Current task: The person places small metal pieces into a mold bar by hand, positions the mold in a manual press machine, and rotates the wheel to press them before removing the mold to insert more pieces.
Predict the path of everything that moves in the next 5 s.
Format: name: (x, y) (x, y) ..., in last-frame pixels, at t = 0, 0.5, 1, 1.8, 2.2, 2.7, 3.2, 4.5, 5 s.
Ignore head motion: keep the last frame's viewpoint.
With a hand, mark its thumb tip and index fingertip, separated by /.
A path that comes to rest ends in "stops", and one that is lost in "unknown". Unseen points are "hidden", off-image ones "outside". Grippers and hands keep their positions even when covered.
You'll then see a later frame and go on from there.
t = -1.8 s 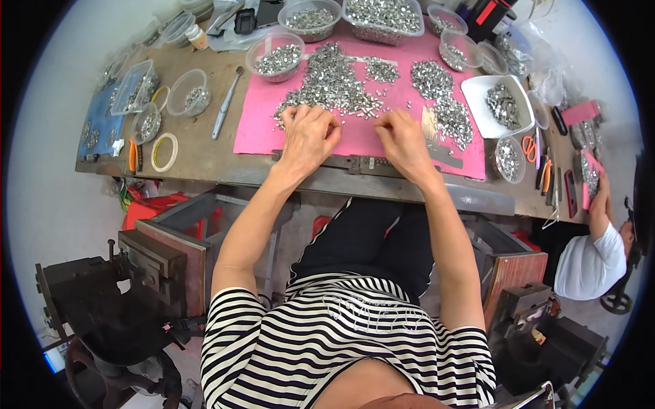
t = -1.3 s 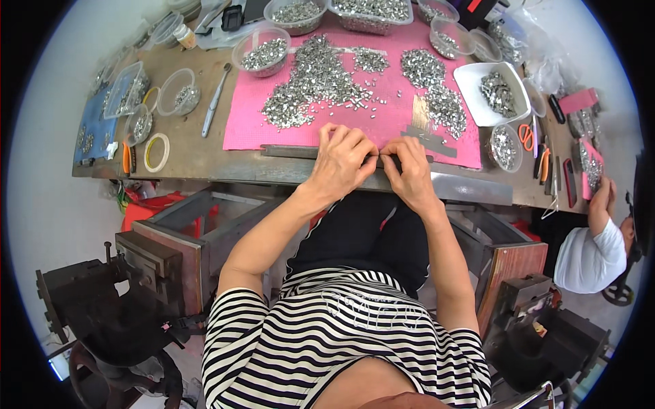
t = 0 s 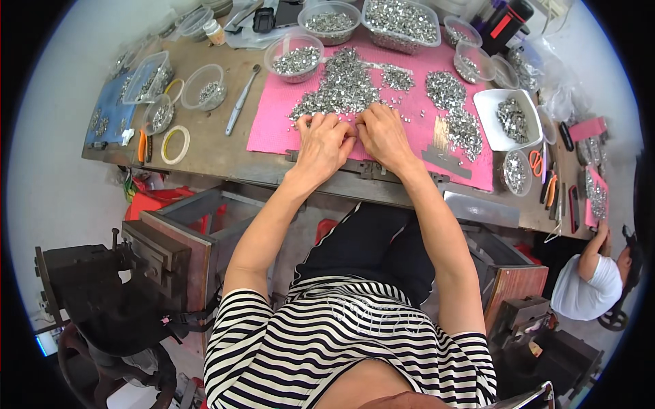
left hand: (351, 138)/(349, 134) (359, 142)/(360, 139) (393, 170)/(394, 165) (360, 141)/(354, 117) (342, 134)/(343, 127) (347, 134)/(347, 130) (398, 166)/(397, 163) (390, 138)/(388, 112) (377, 153)/(384, 130)
right hand: (363, 126)/(364, 123) (400, 143)/(395, 138) (400, 148)/(399, 143) (407, 153)/(406, 148) (409, 153)/(409, 148) (408, 153)/(408, 148) (413, 157)/(417, 154) (399, 137)/(396, 116) (401, 154)/(393, 135)

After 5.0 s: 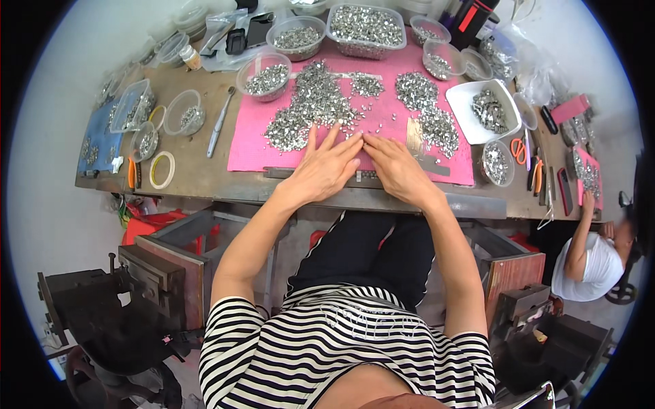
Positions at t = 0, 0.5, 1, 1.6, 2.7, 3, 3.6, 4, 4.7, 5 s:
left hand: (353, 161)/(358, 137) (337, 154)/(338, 149) (340, 147)/(340, 142) (342, 147)/(342, 142) (349, 150)/(349, 145) (359, 174)/(360, 167) (365, 175)/(365, 165) (359, 153)/(357, 148) (359, 152)/(356, 148) (363, 165)/(361, 160)
right hand: (377, 159)/(368, 141) (394, 156)/(386, 147) (387, 150)/(381, 141) (381, 147)/(383, 143) (380, 148)/(383, 145) (378, 171)/(381, 166) (380, 170)/(379, 164) (371, 150)/(377, 148) (379, 158)/(375, 153) (374, 145)/(370, 140)

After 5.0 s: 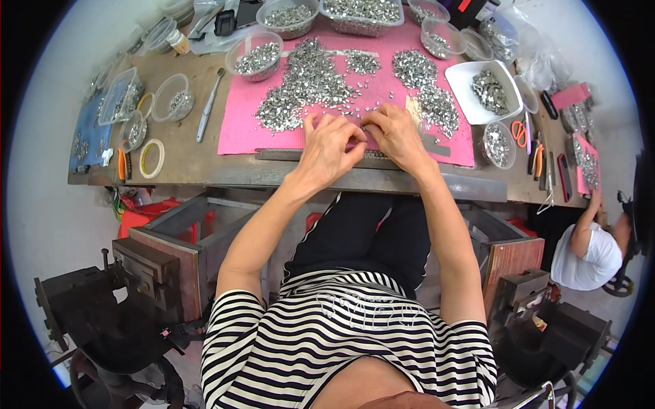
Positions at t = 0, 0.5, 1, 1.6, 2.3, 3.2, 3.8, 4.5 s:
left hand: (359, 145)/(357, 140) (368, 152)/(366, 146) (362, 131)/(358, 126) (367, 144)/(362, 138) (373, 156)/(374, 148) (368, 151)/(367, 144) (341, 118)/(337, 113) (386, 157)/(384, 152)
right hand: (370, 124)/(367, 120) (380, 129)/(382, 127) (385, 151)/(387, 149) (367, 119)/(368, 116) (391, 157)/(393, 152) (386, 155)/(387, 148) (367, 107)/(371, 104) (395, 130)/(398, 126)

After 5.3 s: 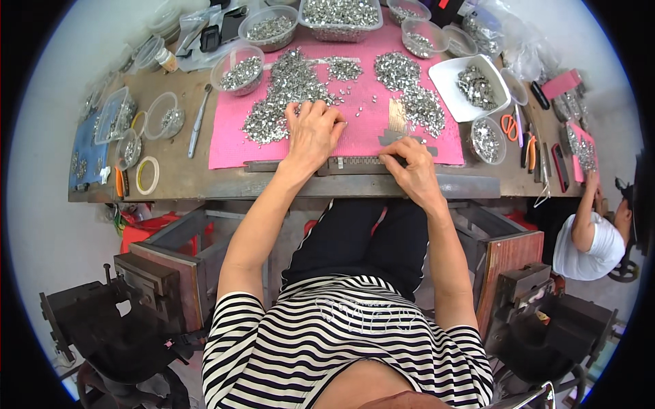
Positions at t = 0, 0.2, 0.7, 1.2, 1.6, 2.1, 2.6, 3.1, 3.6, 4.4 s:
dark steel slotted mold bar: (353, 166) (353, 166) (353, 166) (346, 165) (346, 163) (382, 161) (371, 173) (371, 172) stops
left hand: (342, 125)/(339, 120) (343, 124)/(340, 121) (340, 133)/(338, 129) (288, 167)/(280, 151) (268, 172)/(260, 157) (376, 173)/(379, 155) (360, 176)/(365, 156) (363, 177)/(366, 153) stops
right hand: (385, 154)/(384, 150) (375, 130)/(375, 124) (381, 136)/(384, 133) (389, 156)/(390, 154) (411, 151)/(412, 145) (414, 149)/(418, 140) (404, 173)/(400, 173) (390, 89)/(392, 87) (397, 91)/(398, 90) (406, 91)/(408, 91)

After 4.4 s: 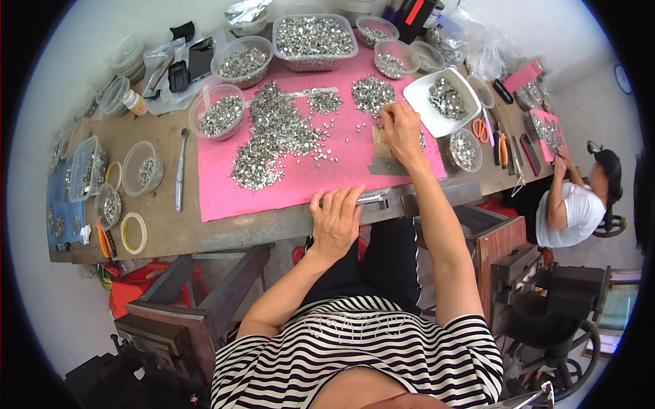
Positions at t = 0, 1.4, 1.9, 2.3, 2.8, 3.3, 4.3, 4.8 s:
dark steel slotted mold bar: (366, 199) (364, 199) (363, 198) (362, 199) (348, 201) (348, 201) (365, 196) (366, 195)
left hand: (358, 206)/(359, 183) (358, 206)/(357, 182) (356, 208)/(357, 182) (358, 208)/(359, 184) (319, 115)/(318, 111) (336, 162)/(332, 159) (358, 190)/(359, 187) (360, 193)/(361, 189)
right hand: (381, 113)/(383, 113) (382, 193)/(382, 190) (384, 196)/(384, 192) (383, 198)/(382, 193) (334, 112)/(337, 110) (361, 152)/(363, 151) (391, 181)/(388, 177) (390, 182)/(386, 178)

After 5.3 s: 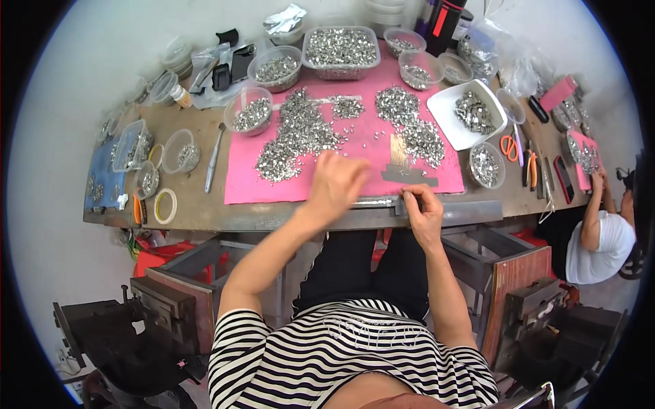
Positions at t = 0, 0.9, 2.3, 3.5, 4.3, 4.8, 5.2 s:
left hand: (365, 171)/(365, 165) (370, 169)/(368, 166) (370, 197)/(370, 195) (402, 173)/(403, 169) (362, 188)/(361, 184) (372, 198)/(371, 194) (371, 196)/(370, 194)
right hand: (406, 193)/(405, 190) (404, 192)/(404, 188) (416, 178)/(416, 174) (421, 182)/(422, 176) (406, 173)/(412, 173) (416, 175)/(416, 172) (426, 181)/(426, 177)

